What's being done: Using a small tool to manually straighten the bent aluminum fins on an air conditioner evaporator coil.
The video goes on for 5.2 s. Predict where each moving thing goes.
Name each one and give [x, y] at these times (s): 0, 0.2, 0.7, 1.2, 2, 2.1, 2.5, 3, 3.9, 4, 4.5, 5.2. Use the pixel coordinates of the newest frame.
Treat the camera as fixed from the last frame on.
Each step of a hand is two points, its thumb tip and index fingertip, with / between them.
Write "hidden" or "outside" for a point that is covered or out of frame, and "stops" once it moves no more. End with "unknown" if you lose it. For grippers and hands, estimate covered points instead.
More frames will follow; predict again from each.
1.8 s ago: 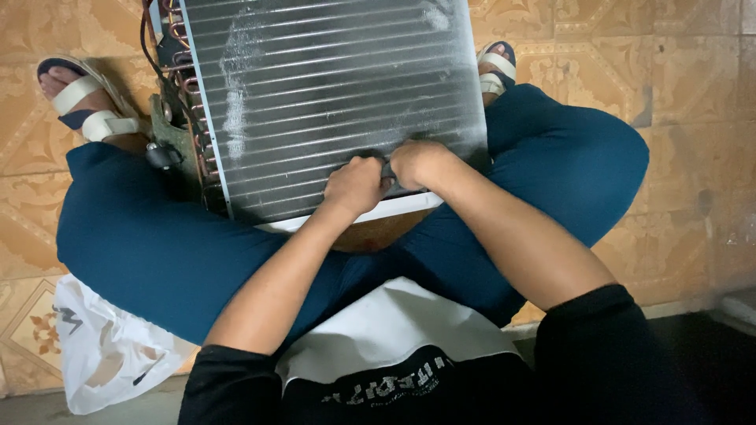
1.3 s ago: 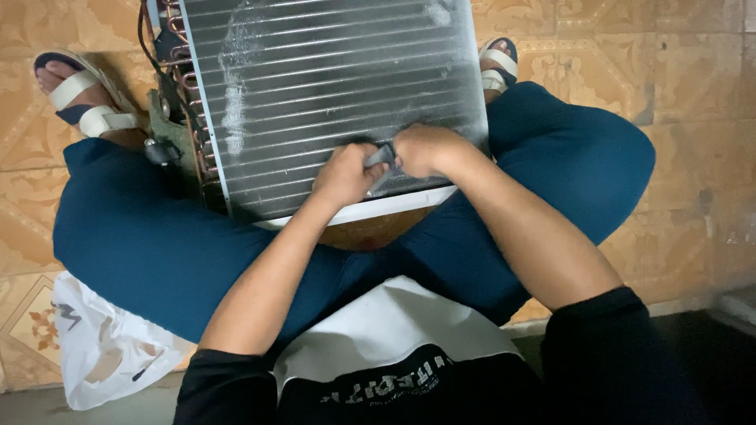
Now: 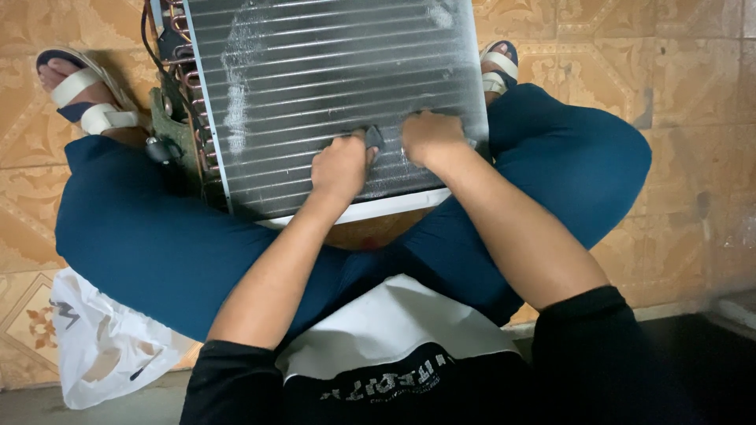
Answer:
flat gray metal fin tool: [372, 139] [368, 133] [374, 137] [356, 129] [375, 138] [375, 138] [376, 138] [372, 135] [364, 146] [364, 146] [368, 150] hidden
flat gray metal fin tool: [408, 137] [406, 127] [410, 124] [402, 122] [393, 131] [392, 131] [391, 131] [385, 129] [386, 142] [386, 142] [386, 144] hidden
left hand: [372, 153]/[359, 147] [367, 147]/[355, 143] [370, 150]/[362, 138] [352, 143]/[344, 123] [372, 152]/[364, 139] [371, 152]/[365, 143] [373, 150]/[366, 143] [371, 148]/[366, 141] [349, 159]/[353, 161] [349, 159]/[353, 161] [351, 162]/[356, 166] [351, 170]/[356, 172]
right hand: [417, 141]/[421, 144] [416, 123]/[418, 129] [422, 114]/[425, 130] [409, 119]/[414, 124] [407, 134]/[411, 137] [407, 131]/[408, 134] [406, 130]/[409, 134] [397, 133]/[401, 136] [396, 147]/[403, 158] [395, 149]/[403, 158] [402, 150]/[401, 162] [406, 152]/[402, 165]

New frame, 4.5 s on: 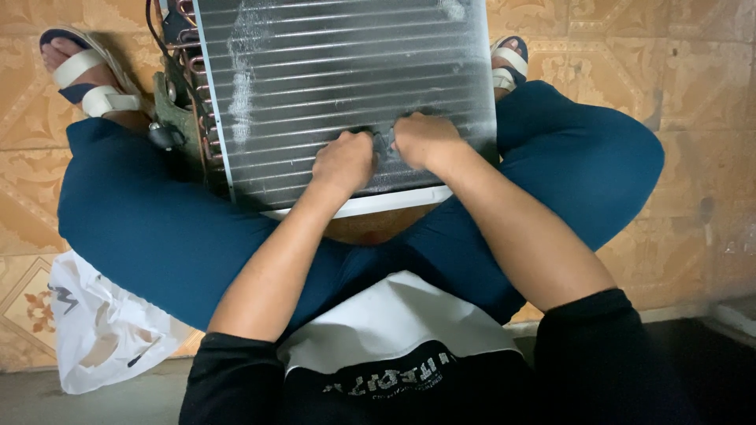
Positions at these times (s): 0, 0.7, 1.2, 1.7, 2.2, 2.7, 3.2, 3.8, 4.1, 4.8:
flat gray metal fin tool: [376, 144] hidden hidden [377, 166] [376, 166] [376, 164] [376, 161] [378, 164] hidden hidden
flat gray metal fin tool: [393, 139] hidden hidden [391, 165] [389, 166] [389, 166] [388, 166] [391, 168] hidden hidden
left hand: [357, 157]/[363, 160] [357, 164]/[362, 166] [347, 172]/[353, 170] [354, 178]/[357, 178] [358, 176]/[359, 178] [361, 171]/[361, 178] [366, 181]/[368, 180] [361, 174]/[362, 173] stops
right hand: [410, 146]/[409, 157] [413, 148]/[410, 160] [410, 158]/[413, 165] [397, 169]/[405, 170] [400, 172]/[403, 175] [404, 172]/[396, 173] [404, 171]/[401, 177] stops

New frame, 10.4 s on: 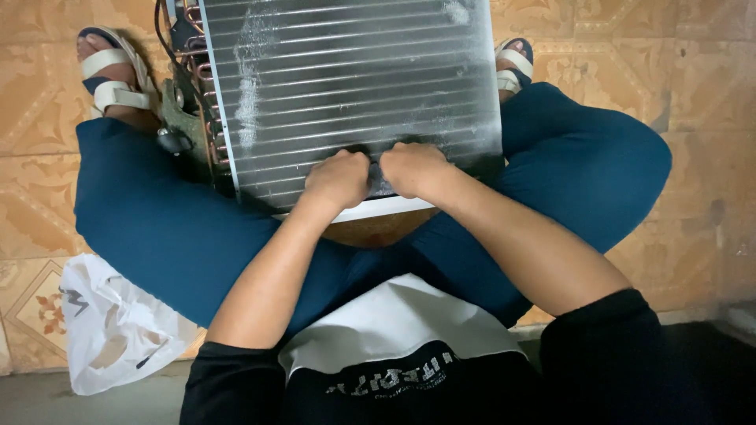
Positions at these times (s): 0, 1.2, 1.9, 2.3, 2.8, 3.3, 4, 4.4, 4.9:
flat gray metal fin tool: [372, 175] [377, 175] [373, 177] [373, 175] [373, 175] [373, 174] [372, 169] [363, 160] [363, 161]
flat gray metal fin tool: hidden hidden hidden hidden hidden hidden [384, 180] [395, 168] [408, 153]
left hand: [355, 179]/[355, 181] [357, 183]/[359, 185] [354, 185]/[354, 185] [355, 181]/[354, 184] [352, 182]/[353, 183] [353, 179]/[354, 183] [366, 187]/[371, 186] [346, 170]/[348, 168] [344, 173]/[347, 172]
right hand: [403, 176]/[402, 183] [403, 176]/[400, 181] [403, 179]/[401, 185] [405, 179]/[401, 184] [404, 178]/[401, 183] [404, 179]/[401, 182] [400, 183]/[398, 186] [413, 160]/[413, 165] [425, 154]/[425, 160]

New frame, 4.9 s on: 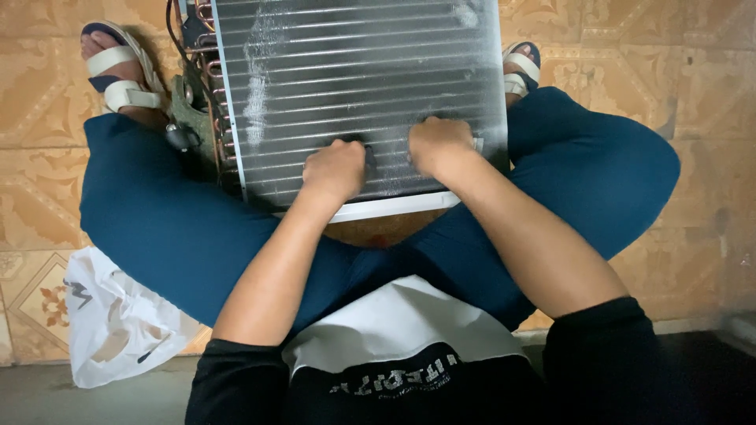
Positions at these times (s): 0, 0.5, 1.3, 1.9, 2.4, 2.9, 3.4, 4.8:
flat gray metal fin tool: [367, 158] [383, 168] [383, 173] [383, 173] [385, 173] [383, 172] [381, 172] hidden
flat gray metal fin tool: [412, 151] [404, 164] [398, 168] [395, 171] [393, 173] [393, 173] [392, 173] [454, 163]
left hand: [347, 170]/[350, 169] [361, 178]/[364, 178] [366, 186]/[366, 186] stops
right hand: [429, 152]/[429, 158] [425, 162]/[426, 166] [404, 172]/[411, 175] [405, 173]/[409, 176] [408, 171]/[407, 177] stops

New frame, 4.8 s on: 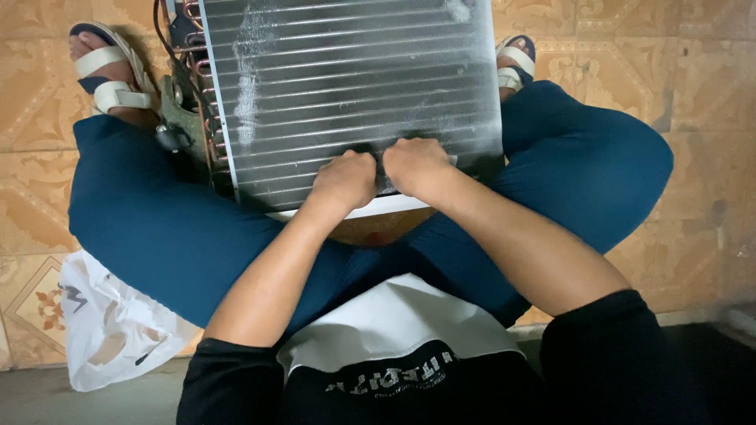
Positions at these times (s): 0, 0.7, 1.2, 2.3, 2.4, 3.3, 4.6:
flat gray metal fin tool: hidden hidden [375, 160] [368, 144] stops
flat gray metal fin tool: [451, 161] [450, 163] [385, 166] [401, 129] [403, 129] [409, 136] [421, 125]
left hand: [363, 184]/[361, 184] [365, 180]/[364, 183] [369, 179]/[373, 186] [348, 162]/[353, 145] [348, 162]/[353, 144] [352, 166]/[357, 142] [369, 164]/[353, 136]
right hand: [407, 167]/[406, 177] [406, 170]/[404, 179] [402, 171]/[404, 178] [407, 144]/[414, 152] [412, 147]/[417, 156] [426, 152]/[428, 159] [434, 136]/[433, 142]

